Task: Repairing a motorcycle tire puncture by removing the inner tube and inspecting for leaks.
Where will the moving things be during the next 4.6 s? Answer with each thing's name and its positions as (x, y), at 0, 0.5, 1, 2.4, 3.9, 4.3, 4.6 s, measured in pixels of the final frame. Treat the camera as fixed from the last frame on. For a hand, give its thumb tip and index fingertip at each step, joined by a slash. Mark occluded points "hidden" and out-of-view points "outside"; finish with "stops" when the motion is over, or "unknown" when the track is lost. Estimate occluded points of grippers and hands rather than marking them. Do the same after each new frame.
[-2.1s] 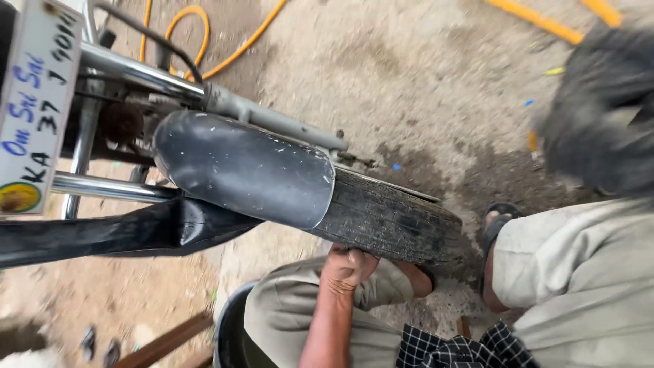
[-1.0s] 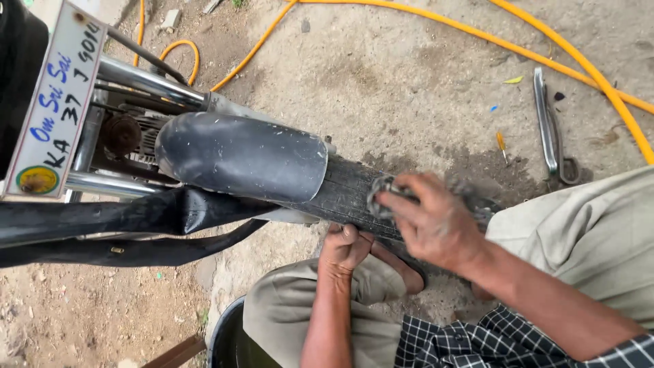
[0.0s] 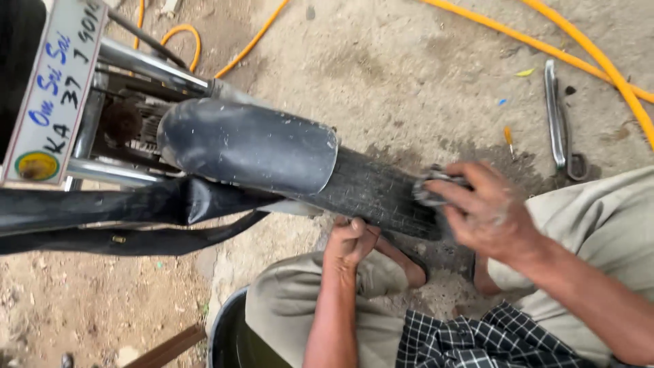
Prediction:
dark striped rag: (434, 189) (418, 191) (417, 204) (616, 119) stops
motorcycle front wheel with black tire: (368, 192) (362, 198) (362, 203) hidden (363, 221) (382, 203) (380, 203)
right hand: (444, 208)/(432, 186) (447, 216)/(425, 198) (446, 215)/(420, 194) (526, 120)/(537, 112) (576, 149)/(584, 144) (544, 124)/(539, 124) unknown

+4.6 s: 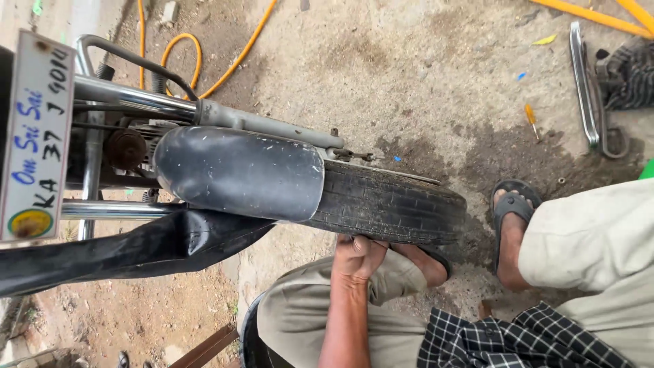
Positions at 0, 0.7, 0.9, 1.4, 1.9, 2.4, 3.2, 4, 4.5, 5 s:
small pointed metal tool: (529, 145) (513, 184) (507, 197) (436, 215) (431, 217) (426, 218) (421, 213) (418, 211) (415, 210) (403, 208)
left hand: (360, 242)/(370, 204) (354, 240)/(364, 203) (357, 244)/(365, 205) (356, 246)/(363, 206) (360, 252)/(366, 208) (359, 249)/(362, 205) (357, 249)/(364, 209) (352, 247)/(358, 207) (352, 248)/(358, 204) (355, 245)/(355, 209)

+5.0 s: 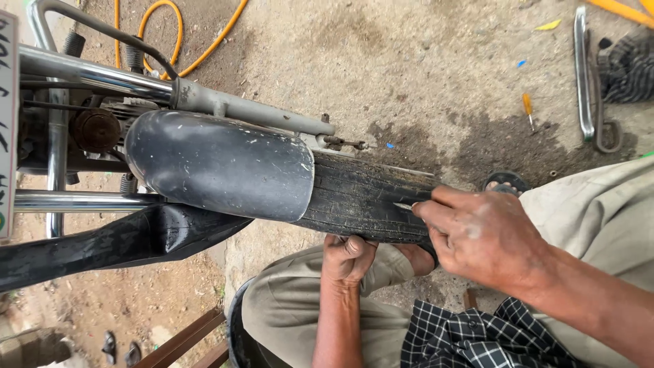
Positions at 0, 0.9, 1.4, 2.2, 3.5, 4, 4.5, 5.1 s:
small pointed metal tool: (406, 206) (387, 235) (384, 240) (368, 235) (395, 202) (377, 210) stops
motorcycle front wheel with black tire: (360, 198) (348, 225) (346, 222) (349, 203) (342, 201) (341, 199) (344, 192) (340, 196)
left hand: (354, 242)/(354, 205) (356, 261)/(351, 216) (353, 258)/(355, 220) (358, 234)/(345, 234) (351, 226)/(340, 231) (351, 229)/(341, 221) (351, 221)/(338, 212) (349, 226)/(341, 214)
right hand: (429, 223)/(418, 210) (423, 246)/(402, 232) (403, 256)/(396, 237) (393, 258)/(384, 243) (411, 222)/(409, 209) (414, 216)/(398, 200) (399, 219)/(394, 208) (396, 226)/(394, 212)

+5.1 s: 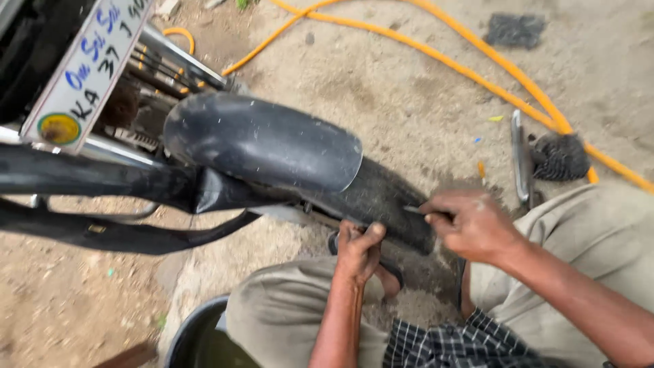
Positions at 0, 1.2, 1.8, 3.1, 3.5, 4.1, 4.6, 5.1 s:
small pointed metal tool: (415, 210) (429, 218) (426, 220) (423, 223) (432, 218) (428, 220) (422, 220) (421, 220)
left hand: (381, 228)/(374, 218) (377, 236)/(372, 202) (379, 242)/(383, 212) (381, 243)/(376, 210) (381, 241)/(380, 208) (381, 239)/(379, 209) stops
right hand: (428, 221)/(424, 214) (448, 233)/(442, 219) (443, 235)/(438, 225) (441, 233)/(435, 225) (447, 234)/(442, 224) (442, 234)/(438, 225) (432, 238)/(429, 228) (432, 237)/(429, 223)

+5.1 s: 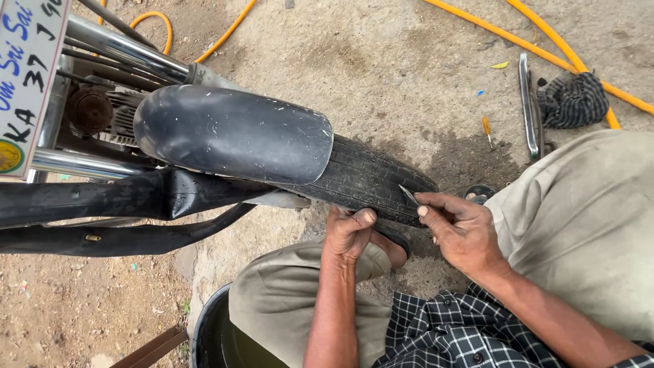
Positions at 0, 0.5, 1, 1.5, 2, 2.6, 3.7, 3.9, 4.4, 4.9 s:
small pointed metal tool: (410, 195) (419, 193) (394, 200) (382, 188) (379, 195) (371, 192) (382, 192) (377, 196) (379, 193) (394, 195)
motorcycle front wheel with black tire: (363, 182) (377, 184) (352, 201) (354, 181) (344, 191) (343, 190) (347, 188) (346, 191) (341, 189) (346, 189)
left hand: (373, 216)/(366, 182) (384, 212)/(379, 183) (368, 229)/(361, 201) (367, 210)/(356, 208) (364, 216)/(360, 197) (361, 216)/(356, 202) (361, 214)/(357, 197) (362, 218)/(357, 199) (355, 215)/(346, 192) (358, 222)/(349, 187)
right hand: (422, 211)/(419, 197) (428, 213)/(423, 204) (409, 196)/(406, 190) (406, 213)/(388, 189) (406, 217)/(389, 196) (401, 212)/(377, 189) (402, 202)/(394, 194) (405, 200)/(386, 193) (395, 203)/(389, 194) (410, 205)/(402, 196)

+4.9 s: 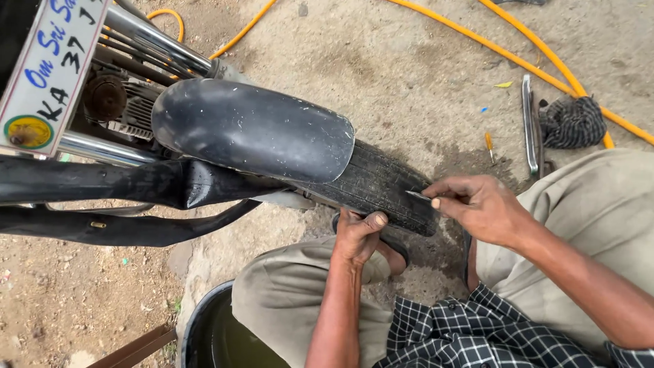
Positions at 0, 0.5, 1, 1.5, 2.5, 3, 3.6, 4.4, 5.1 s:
small pointed metal tool: (419, 195) (441, 202) (438, 197) (435, 200) (429, 207) (427, 193) (419, 201) hidden hidden
left hand: (384, 219)/(373, 186) (387, 230)/(381, 188) (391, 229)/(388, 193) (391, 229)/(389, 194) (391, 236)/(387, 201) (393, 235)/(389, 199) (390, 230)/(387, 196) (387, 226)/(381, 194) (383, 225)/(377, 200)
right hand: (435, 206)/(426, 197) (458, 214)/(454, 201) (455, 211)/(449, 198) (453, 210)/(444, 202) (448, 214)/(436, 209) (443, 206)/(426, 192) (441, 211)/(429, 205) (430, 206)/(417, 200) (440, 204)/(412, 195)

